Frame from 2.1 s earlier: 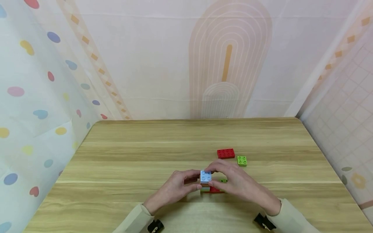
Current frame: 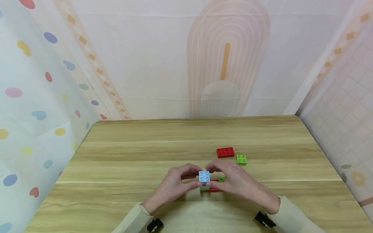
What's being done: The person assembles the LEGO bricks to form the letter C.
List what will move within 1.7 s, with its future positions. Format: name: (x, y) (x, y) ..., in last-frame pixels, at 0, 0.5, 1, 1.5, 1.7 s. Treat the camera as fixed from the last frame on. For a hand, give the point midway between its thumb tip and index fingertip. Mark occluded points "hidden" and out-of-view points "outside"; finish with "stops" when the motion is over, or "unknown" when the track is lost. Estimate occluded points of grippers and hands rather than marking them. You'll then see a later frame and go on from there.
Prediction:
right hand: (197, 176) (198, 178) (198, 177) (201, 173) (207, 166)

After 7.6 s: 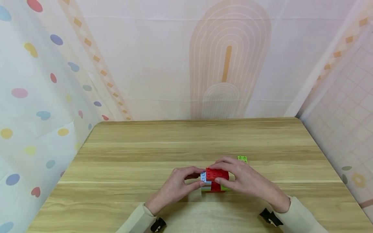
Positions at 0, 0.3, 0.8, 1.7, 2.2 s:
left hand: (197, 176) (197, 177) (197, 177) (200, 174) (205, 173)
right hand: (203, 175) (203, 176) (203, 176) (206, 173) (220, 167)

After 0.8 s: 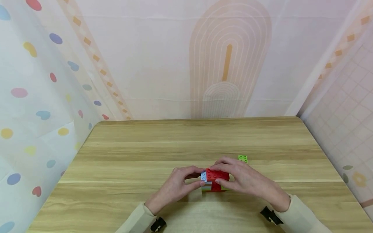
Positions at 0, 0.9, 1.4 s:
left hand: (198, 177) (200, 174) (205, 172)
right hand: (203, 176) (207, 172) (220, 167)

